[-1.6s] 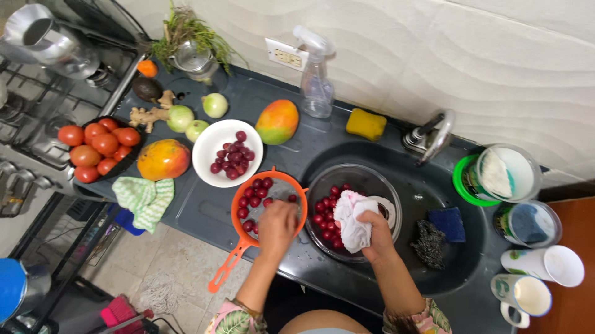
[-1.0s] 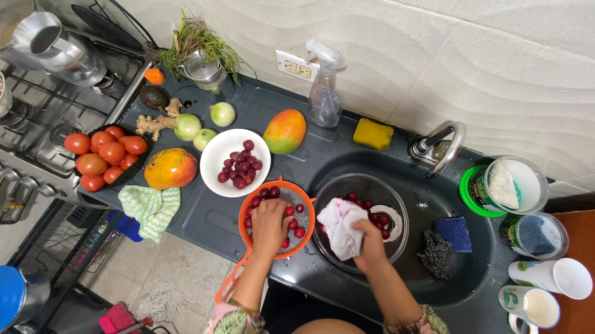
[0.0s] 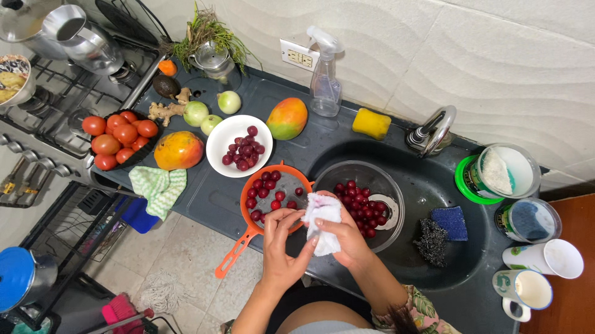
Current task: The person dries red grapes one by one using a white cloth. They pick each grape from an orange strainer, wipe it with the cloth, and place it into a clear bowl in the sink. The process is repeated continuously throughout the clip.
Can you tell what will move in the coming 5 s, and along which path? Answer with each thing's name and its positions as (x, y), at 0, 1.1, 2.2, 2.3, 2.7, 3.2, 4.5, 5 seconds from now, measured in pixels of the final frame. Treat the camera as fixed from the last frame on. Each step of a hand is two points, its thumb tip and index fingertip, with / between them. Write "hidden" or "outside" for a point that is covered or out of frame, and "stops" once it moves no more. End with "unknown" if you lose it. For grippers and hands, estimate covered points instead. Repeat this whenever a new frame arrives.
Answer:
white cloth: (323, 223) (324, 233) (327, 236) (328, 238) (328, 236) (340, 229) (393, 209) (356, 216)
red grape: hidden (312, 230) hidden hidden (322, 242) (318, 224) hidden hidden
left hand: (315, 237)/(302, 212) (317, 235)/(307, 224) (320, 241)/(318, 231) (321, 243)/(318, 233) (326, 243)/(321, 231) (322, 232)/(319, 216) (356, 224)/(357, 209) (301, 198)/(302, 190)
right hand: (316, 222)/(317, 196) (342, 220)/(314, 201) (314, 240)/(314, 215) (319, 234)/(316, 215) (326, 228)/(322, 213) (336, 219)/(336, 204) (393, 195)/(398, 186) (364, 201)/(362, 200)

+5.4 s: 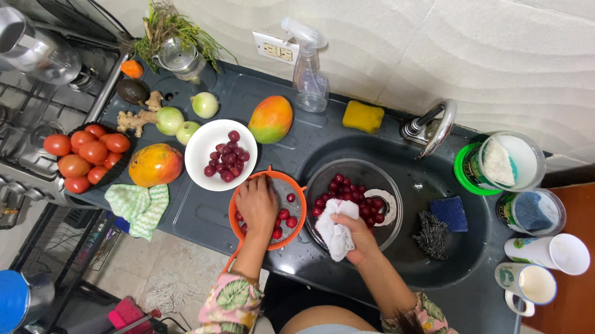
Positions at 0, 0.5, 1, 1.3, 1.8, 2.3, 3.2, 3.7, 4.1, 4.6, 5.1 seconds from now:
white cloth: (337, 226) (347, 207) (330, 226) (331, 235) (340, 243) (328, 254) (332, 254) (342, 239) (382, 219) (360, 218) (333, 222)
red grape: hidden (297, 200) (310, 215) (319, 225) (335, 244) (319, 259) (325, 260) (327, 235) (334, 213) hidden hidden
left hand: (269, 191)/(263, 178) (302, 209)/(297, 189) (314, 244)/(304, 224) (320, 252)/(317, 239) (333, 275)/(322, 254) (323, 269)/(316, 252) (325, 268)/(319, 255) (328, 243)/(323, 228) (336, 221)/(335, 207) (340, 225)/(341, 215) (269, 193)/(252, 184)
right hand: (330, 218)/(332, 211) (344, 212)/(352, 188) (327, 205)/(320, 210) (322, 225)/(323, 211) (336, 225)/(326, 226) (326, 240)/(314, 233) (324, 235)/(319, 232) (333, 218)/(329, 216) (384, 198)/(382, 197) (356, 217)/(362, 200) (333, 214)/(331, 203)

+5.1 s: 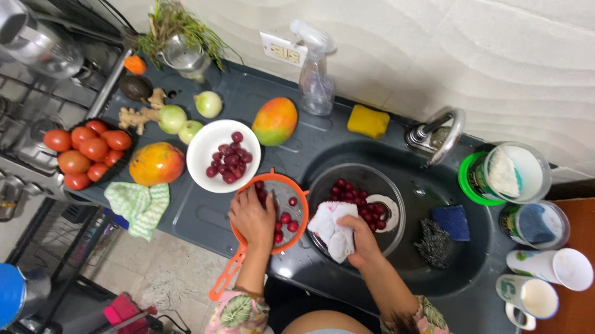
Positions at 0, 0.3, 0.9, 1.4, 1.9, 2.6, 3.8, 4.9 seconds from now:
white cloth: (334, 229) (329, 224) (332, 229) (319, 247) (327, 249) (332, 263) (321, 274) (380, 227)
red grape: hidden hidden hidden hidden hidden (332, 256) (303, 267) (334, 230)
left hand: (270, 197)/(253, 187) (265, 198)/(258, 187) (273, 200)/(266, 196) (307, 242)/(304, 213) (299, 262)/(304, 244) (314, 288)/(316, 276) (303, 288)/(303, 264) (338, 236)/(342, 224)
right hand: (335, 221)/(333, 209) (332, 217)/(327, 203) (339, 222)/(329, 203) (311, 240)/(311, 225) (311, 252)/(323, 221) (347, 227)/(326, 244) (313, 259)/(302, 246) (377, 219)/(383, 198)

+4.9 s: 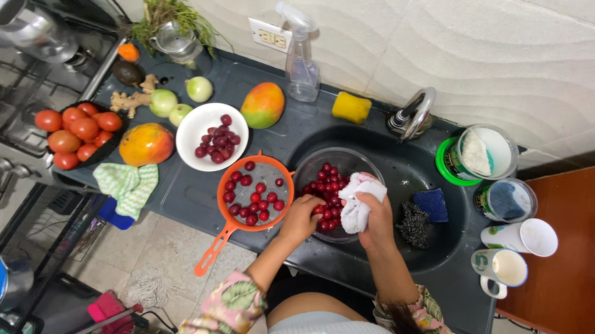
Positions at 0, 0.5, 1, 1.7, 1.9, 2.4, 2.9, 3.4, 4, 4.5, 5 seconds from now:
white cloth: (359, 200) (353, 202) (321, 206) (311, 198) (310, 187) (311, 214) (299, 228) (312, 220) (304, 232) (333, 209) (370, 199)
red grape: hidden hidden hidden (261, 166) (287, 185) (289, 203) (292, 225) (280, 231) (293, 234) (293, 215) hidden
left hand: (322, 215)/(325, 204) (328, 210)/(328, 200) (256, 182)/(248, 168) (265, 171)/(260, 160) (288, 192)/(284, 175) (299, 238)/(293, 209) (292, 239)/(284, 218) (288, 240)/(280, 222) (298, 240)/(291, 226) (299, 223)/(294, 204) (319, 204)/(322, 193)
right hand: (356, 192)/(362, 174) (356, 201)/(359, 173) (326, 201)/(318, 188) (320, 196)/(311, 184) (312, 190)/(310, 165) (304, 199)/(299, 195) (320, 200)/(288, 204) (331, 199)/(298, 195) (297, 214)/(288, 212) (333, 187)/(330, 185) (374, 179)/(369, 177)

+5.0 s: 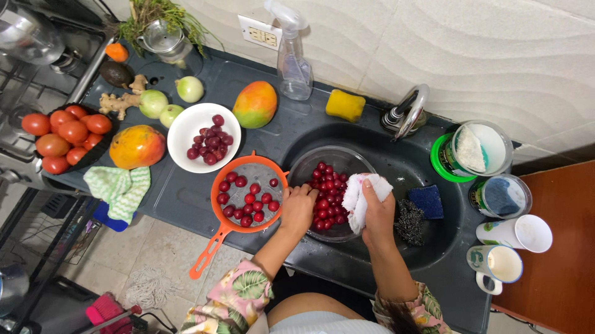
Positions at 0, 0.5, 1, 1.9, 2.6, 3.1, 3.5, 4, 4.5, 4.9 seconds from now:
white cloth: (363, 199) (345, 202) (316, 209) (274, 220) (285, 228) (299, 234) (286, 238) (296, 240) (306, 230) (350, 208)
red grape: hidden hidden hidden hidden (276, 229) (292, 237) (289, 237) (285, 237) (285, 234) (304, 211)
left hand: (313, 204)/(316, 192) (308, 199)/(304, 190) (241, 194)/(234, 176) (270, 221)/(259, 195) (276, 238)/(274, 217) (286, 249)/(283, 225) (278, 246)/(278, 224) (288, 249)/(279, 221) (292, 240)/(285, 222) (308, 219)/(307, 200)
right hand: (368, 179)/(363, 177) (336, 191)/(345, 177) (309, 202)/(311, 188) (265, 223)/(265, 193) (304, 201)/(272, 193) (299, 206)/(284, 218) (281, 239)/(273, 204) (299, 217)/(281, 227) (293, 217)/(292, 215) (343, 190)/(343, 186)

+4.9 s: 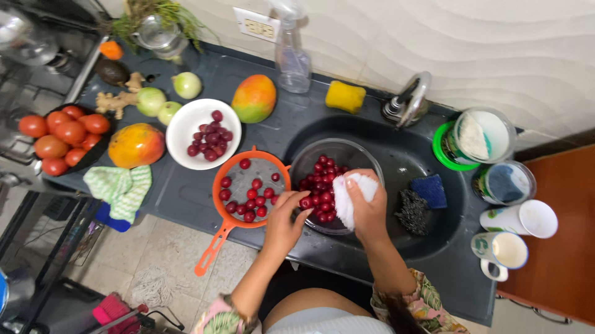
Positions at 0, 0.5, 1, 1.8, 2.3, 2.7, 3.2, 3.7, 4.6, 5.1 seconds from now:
white cloth: (352, 198) (377, 192) (334, 195) (305, 201) (277, 197) (283, 221) (304, 214) (312, 217) (305, 224) (310, 220)
red grape: (226, 182) (226, 182) (226, 182) (227, 181) (247, 194) (273, 210) hidden hidden (300, 225) (306, 229)
left hand: (311, 210)/(309, 191) (333, 208)/(337, 195) (295, 198)/(296, 192) (231, 189)/(220, 182) (278, 205)/(275, 190) (272, 223)/(258, 202) (296, 247)/(274, 220) (281, 240)/(276, 225) (302, 240)/(292, 215) (308, 237)/(302, 225)
right hand: (345, 180)/(345, 176) (376, 172)/(374, 169) (340, 187)/(329, 169) (304, 199)/(300, 183) (281, 210)/(269, 174) (282, 222)/(269, 187) (303, 200)/(294, 200) (306, 214)/(300, 200) (312, 202)/(293, 208) (314, 195)/(303, 206)

